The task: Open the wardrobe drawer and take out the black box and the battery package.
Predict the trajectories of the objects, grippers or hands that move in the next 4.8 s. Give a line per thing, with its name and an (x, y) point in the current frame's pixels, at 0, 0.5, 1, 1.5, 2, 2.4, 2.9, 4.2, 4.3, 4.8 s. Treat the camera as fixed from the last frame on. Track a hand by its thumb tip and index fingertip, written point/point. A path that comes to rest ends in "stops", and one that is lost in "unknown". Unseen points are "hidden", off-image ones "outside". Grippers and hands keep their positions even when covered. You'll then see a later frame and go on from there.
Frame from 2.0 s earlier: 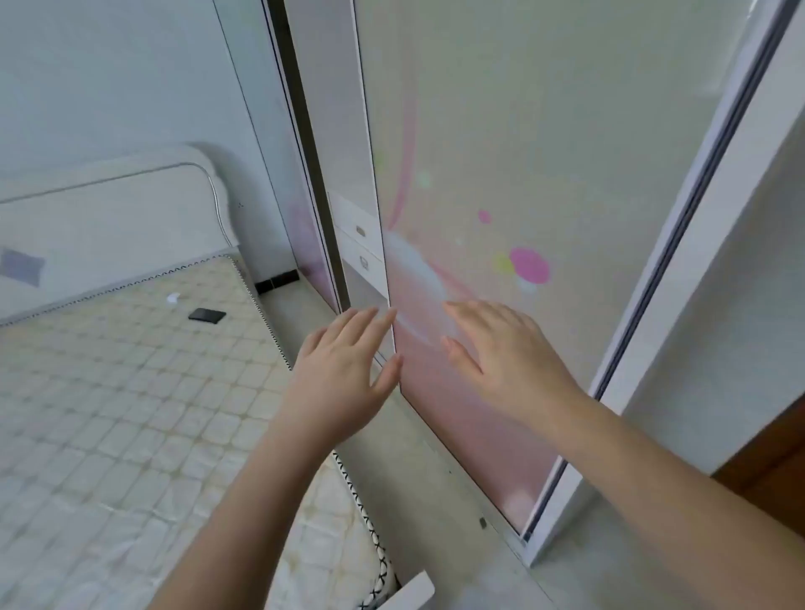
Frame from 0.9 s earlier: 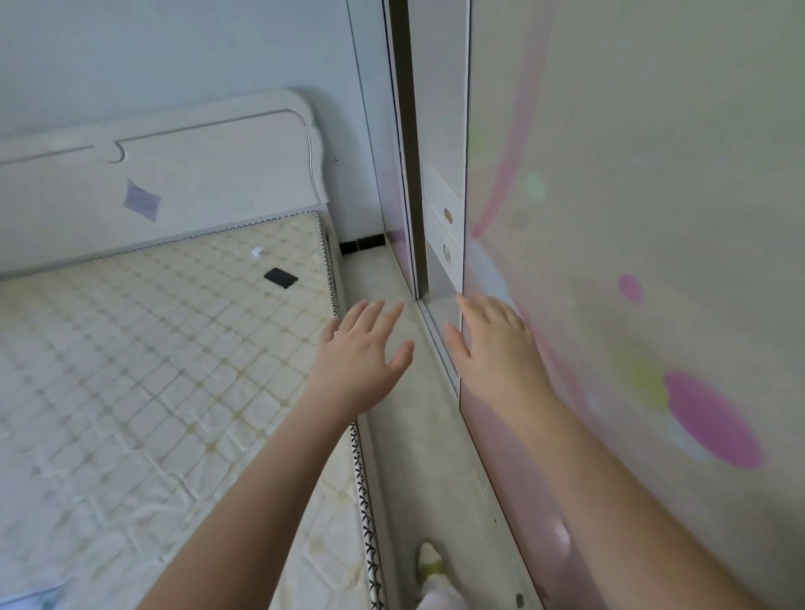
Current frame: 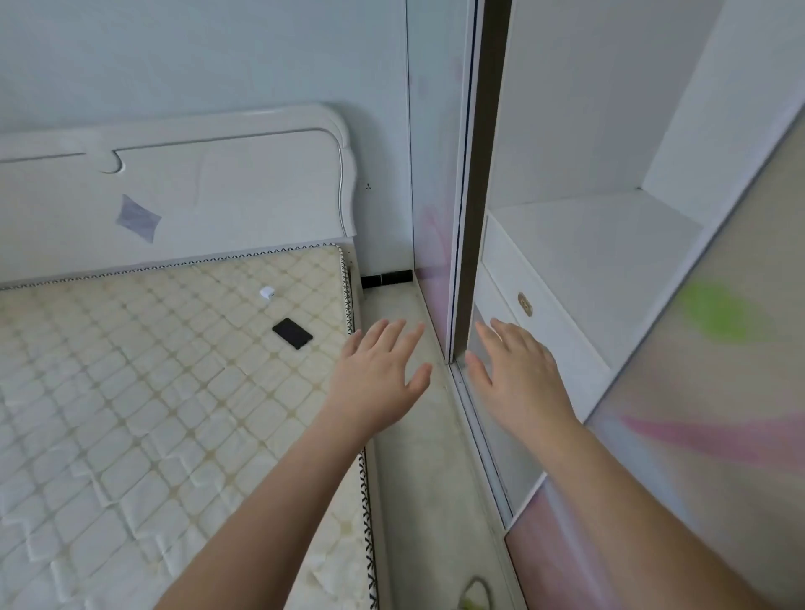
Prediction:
left hand: (427, 359)/(419, 319) (431, 271)/(427, 253) (457, 217)/(466, 198) (535, 228)/(550, 210) (537, 253)/(559, 243) (504, 264)/(531, 257) (496, 282)/(519, 282) (496, 269)/(519, 269) stops
right hand: (472, 351)/(482, 319) (456, 262)/(467, 242) (477, 215)/(492, 210) (554, 230)/(573, 236) (559, 248)/(579, 254) (531, 252)/(541, 256) (523, 306)/(535, 314) (525, 300)/(517, 300) stops

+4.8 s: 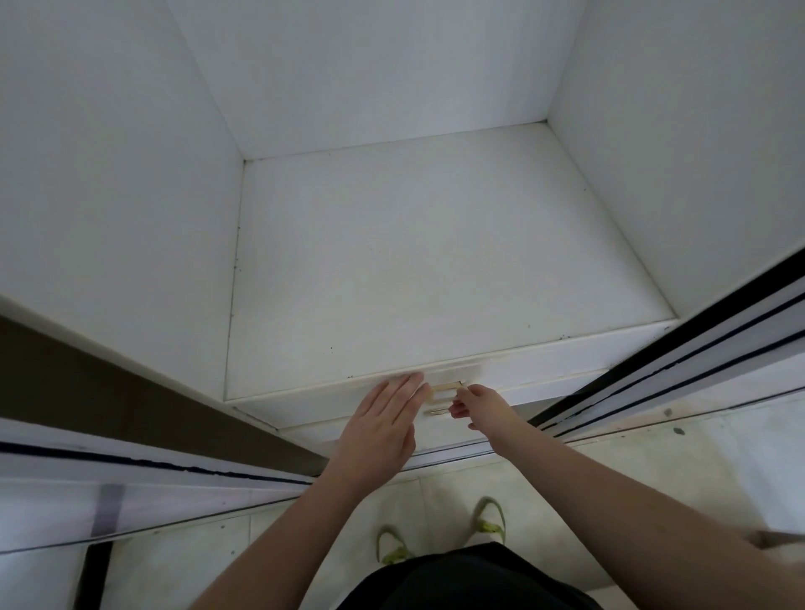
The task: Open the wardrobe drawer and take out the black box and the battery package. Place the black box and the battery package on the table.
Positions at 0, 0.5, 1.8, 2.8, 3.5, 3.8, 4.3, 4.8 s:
white wardrobe drawer: (441, 384) (458, 409) (468, 455) stops
black box (outer sleeve): hidden (425, 382) (427, 409) (454, 419) (499, 433) (549, 435) (779, 485) outside
green battery package: hidden (493, 370) (502, 402) (513, 401) (564, 426) (617, 441) outside outside
left hand: (407, 428)/(423, 386) (431, 417)/(425, 420) (444, 414)/(401, 414) (466, 423)/(445, 416) (504, 444)/(499, 428) (552, 447)/(548, 422) (779, 499)/(785, 470) outside
right hand: (462, 391)/(453, 401) (487, 428)/(492, 445) (492, 397)/(519, 387) (496, 401)/(498, 401) (551, 426)/(553, 426) (603, 434)/(601, 432) outside outside

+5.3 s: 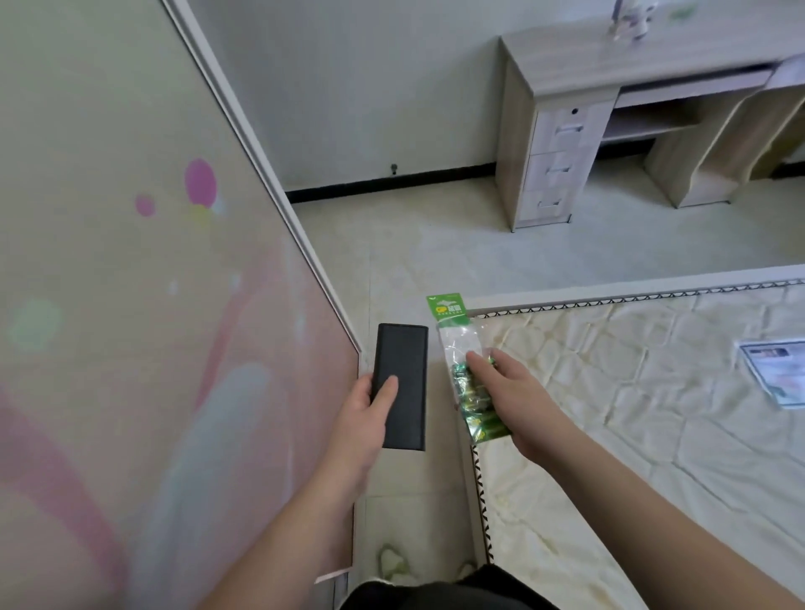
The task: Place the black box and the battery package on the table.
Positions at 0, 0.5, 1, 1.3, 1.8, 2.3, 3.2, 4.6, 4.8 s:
black box (outer sleeve): (401, 385) (359, 292) (351, 221) (377, 168) (404, 121) (441, 65) (541, 19) outside outside
green battery package: (467, 367) (413, 276) (395, 208) (419, 161) (443, 115) (466, 68) (577, 12) outside outside
left hand: (395, 376)/(402, 370) (353, 286)/(359, 282) (346, 214)/(351, 213) (370, 161)/(375, 161) (399, 112)/(404, 117) (442, 54)/(445, 63) (544, 7)/(547, 14) outside outside
right hand: (466, 352)/(455, 362) (413, 266)/(410, 279) (396, 201)/(396, 216) (421, 152)/(419, 166) (446, 109)/(443, 121) (472, 67)/(468, 75) (585, 11)/(578, 21) outside outside

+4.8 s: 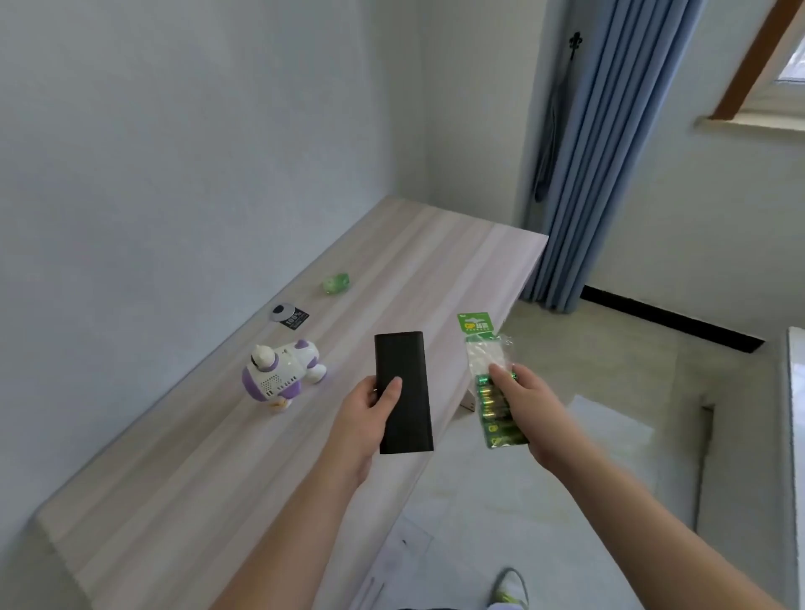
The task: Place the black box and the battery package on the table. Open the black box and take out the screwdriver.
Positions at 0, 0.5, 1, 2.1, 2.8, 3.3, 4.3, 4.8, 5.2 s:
black box (outer sleeve): (405, 391) (394, 373) (353, 414) (368, 407) (368, 404) (355, 402) (337, 430) stops
green battery package: (491, 380) (455, 346) (402, 363) (398, 359) (392, 349) stops
left hand: (398, 377)/(400, 379) (392, 372)/(389, 367) (350, 411)/(347, 412) (367, 405)/(360, 413) (363, 401)/(354, 412) (348, 401)/(342, 396) (320, 447)/(314, 460) (311, 451)/(304, 462) (310, 456)/(303, 472)
right hand: (490, 366)/(483, 376) (453, 332)/(450, 344) (396, 353)/(399, 362) (394, 350)/(401, 342) (372, 349)/(374, 353) (358, 374)/(353, 380) (350, 409)/(362, 402) (358, 395)/(366, 400) (364, 400)/(363, 402)

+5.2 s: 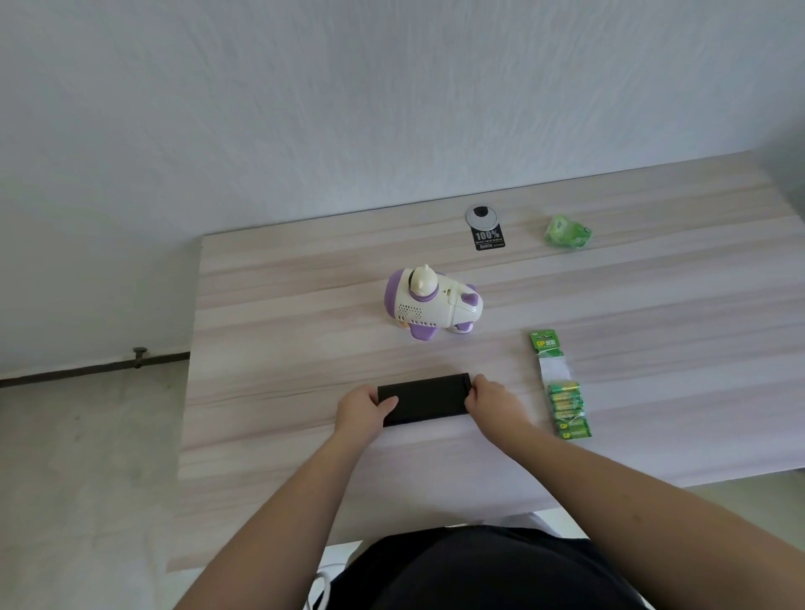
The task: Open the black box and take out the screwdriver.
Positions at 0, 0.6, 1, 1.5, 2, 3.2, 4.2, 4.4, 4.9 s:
black box (outer sleeve): (425, 399) (412, 402) (417, 402) (397, 399) (386, 402) (345, 414) (371, 421) (366, 419) (359, 410)
black screwdriver bit tray: hidden (464, 393) (463, 396) (454, 397) (446, 396) (437, 396) (438, 402) stops
left hand: (391, 397)/(374, 409) (384, 401)/(365, 413) (400, 398)/(378, 375) (432, 419)/(425, 379) (418, 422)/(410, 381) (376, 426)/(370, 386) (384, 428)/(375, 378) (380, 428)/(369, 379) (399, 422)/(399, 394)
right hand: (479, 397)/(477, 394) (482, 393)/(482, 394) (469, 389)/(478, 400) (472, 398)/(474, 390) (471, 395)/(475, 390) (477, 384)/(482, 389) (447, 404)/(460, 370) (447, 405)/(452, 375) (445, 402)/(451, 373)

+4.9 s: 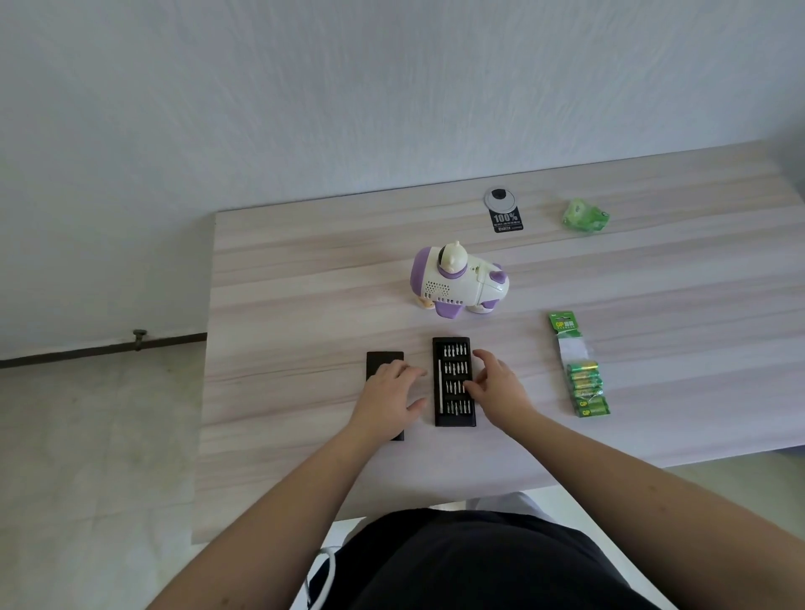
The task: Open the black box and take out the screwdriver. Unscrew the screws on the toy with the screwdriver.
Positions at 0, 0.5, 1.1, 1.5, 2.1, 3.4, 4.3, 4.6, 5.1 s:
silver screwdriver handle: (440, 385) (440, 385) (440, 385) (449, 373) (450, 375) (447, 374) (484, 327) (514, 295) (454, 338)
small screwdriver bit: hidden hidden hidden hidden hidden hidden (484, 297) (497, 261) (485, 268)
left hand: (423, 399)/(422, 372) (440, 404)/(429, 355) (447, 404)/(438, 355) (448, 409)/(436, 355) (448, 406)/(437, 363) (443, 400)/(439, 362) (468, 324)/(477, 318) (485, 297)/(504, 280) (465, 300)/(485, 288)
right hand: (467, 380)/(472, 352) (464, 375)/(455, 363) (461, 377)/(454, 359) (459, 378)/(454, 362) (453, 371)/(454, 363) (453, 363)/(453, 361) (494, 294)/(487, 295) (505, 252)/(490, 248) (493, 256)/(473, 262)

